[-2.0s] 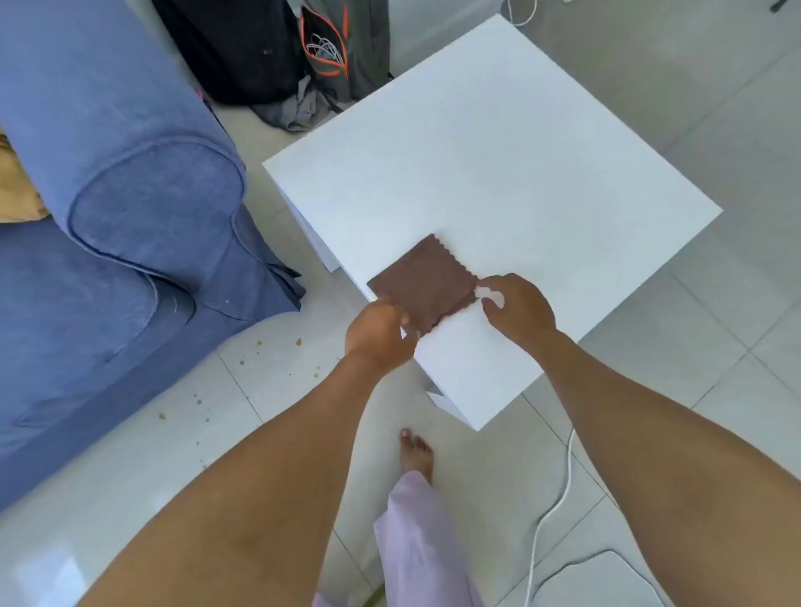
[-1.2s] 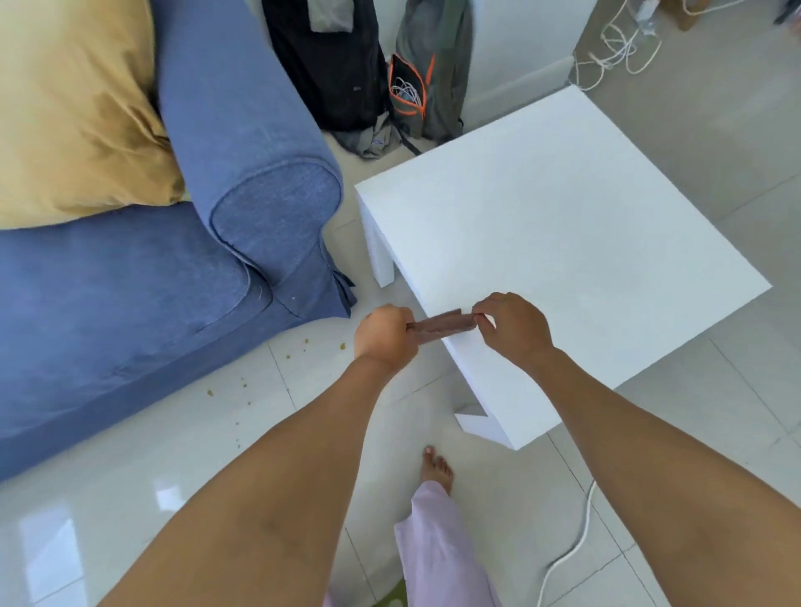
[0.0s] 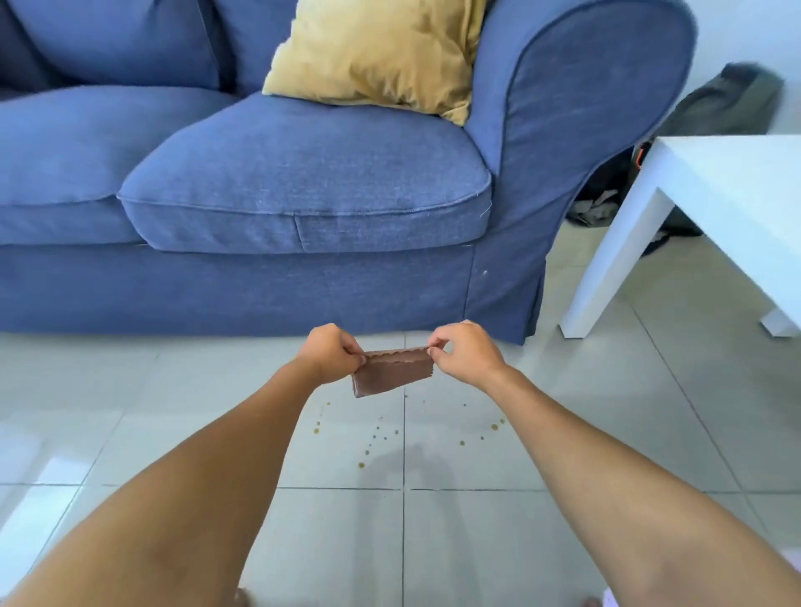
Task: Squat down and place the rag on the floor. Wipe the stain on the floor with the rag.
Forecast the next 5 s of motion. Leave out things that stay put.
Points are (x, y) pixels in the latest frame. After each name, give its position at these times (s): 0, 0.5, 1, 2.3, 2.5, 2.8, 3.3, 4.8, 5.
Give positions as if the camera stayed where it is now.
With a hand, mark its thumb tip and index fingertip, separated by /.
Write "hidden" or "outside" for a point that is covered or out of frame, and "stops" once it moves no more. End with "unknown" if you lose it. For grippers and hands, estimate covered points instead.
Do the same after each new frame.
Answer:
brown rag: (393, 372) (397, 371) (370, 359) (433, 492) (431, 502) (430, 498) (487, 486) (436, 431) (364, 404)
left hand: (358, 354)/(362, 360) (346, 330)/(354, 340) (306, 301)/(310, 325) (351, 444)/(360, 453) (361, 456)/(368, 461) (343, 446)/(334, 427) (316, 460)/(287, 449) (295, 446)/(279, 424) (293, 447)/(279, 425)
right hand: (432, 346)/(426, 348) (460, 319)/(443, 329) (436, 283)/(422, 298) (511, 422)/(516, 431) (505, 443)/(497, 455) (464, 441)/(480, 426) (448, 480)/(475, 458) (414, 447)/(415, 418) (338, 429)/(340, 398)

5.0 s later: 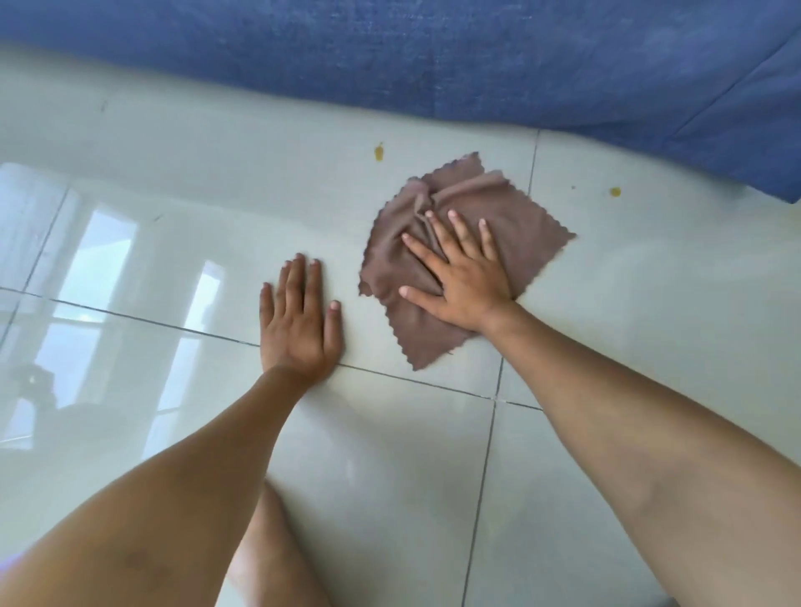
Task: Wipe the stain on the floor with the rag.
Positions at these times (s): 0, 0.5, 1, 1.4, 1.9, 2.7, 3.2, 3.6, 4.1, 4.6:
brown rag: (453, 254) (493, 272) (507, 259) (408, 207) (406, 186) (412, 284) (651, 242) (505, 338) (439, 293) (471, 307)
right hand: (406, 287)/(411, 234) (447, 300)/(465, 242) (463, 267)/(484, 229) (373, 240)/(367, 214) (352, 196)/(358, 163) (375, 324)/(386, 284) (588, 207)/(636, 197) (479, 394)/(465, 349) (389, 354)/(379, 296) (450, 369)/(428, 306)

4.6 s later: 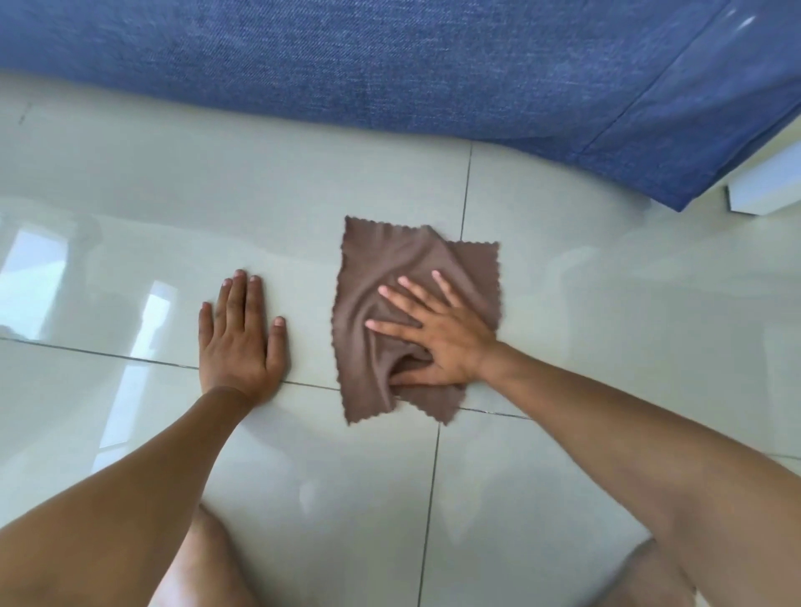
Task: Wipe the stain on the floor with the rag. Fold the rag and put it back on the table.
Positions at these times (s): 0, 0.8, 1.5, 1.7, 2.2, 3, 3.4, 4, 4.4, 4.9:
brown rag: (413, 318) (383, 346) (404, 345) (436, 336) (475, 430) (475, 374) (475, 374) (470, 378) (461, 379) (422, 379)
left hand: (277, 319)/(251, 278) (305, 331)/(292, 322) (268, 301)/(295, 294) (282, 309)/(313, 292) (335, 382)/(348, 393) (382, 283)/(375, 262) (493, 318)/(507, 288) (500, 312)/(513, 317) (489, 311)/(503, 319) (431, 297)/(443, 307)
right hand: (396, 379)/(371, 319) (459, 354)/(463, 346) (514, 336)/(504, 314) (585, 341)/(551, 318) (615, 416)/(601, 432) (584, 314)/(583, 304) (533, 402)/(537, 396) (534, 406)/(527, 398) (523, 405)/(513, 398) (441, 418)/(440, 405)

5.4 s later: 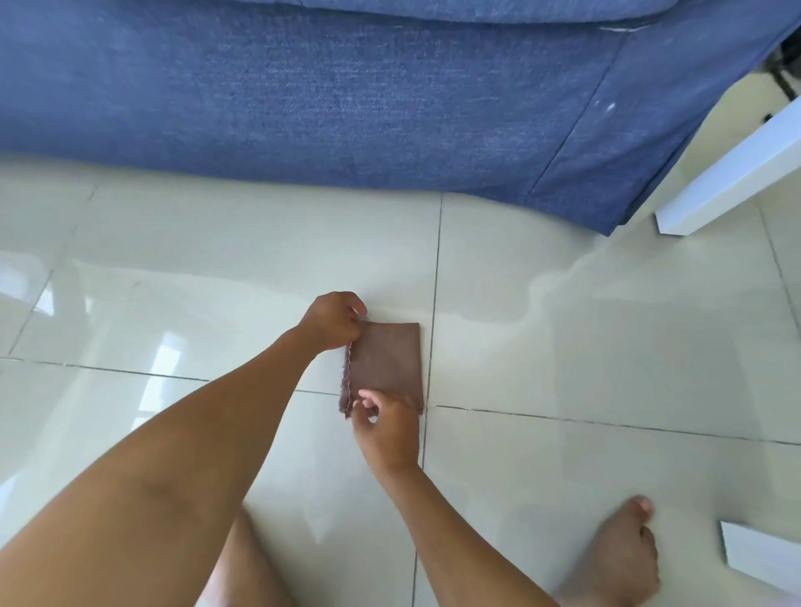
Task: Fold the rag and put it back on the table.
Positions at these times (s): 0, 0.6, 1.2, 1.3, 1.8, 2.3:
brown rag: (384, 365) (385, 373) (592, 350) (783, 343) hidden hidden
left hand: (348, 323)/(365, 317) (406, 326)/(403, 335) (477, 266)/(489, 262) (576, 234)/(594, 222) unknown
right hand: (360, 404)/(356, 392) (417, 401)/(414, 397) (648, 291)/(646, 279) outside unknown

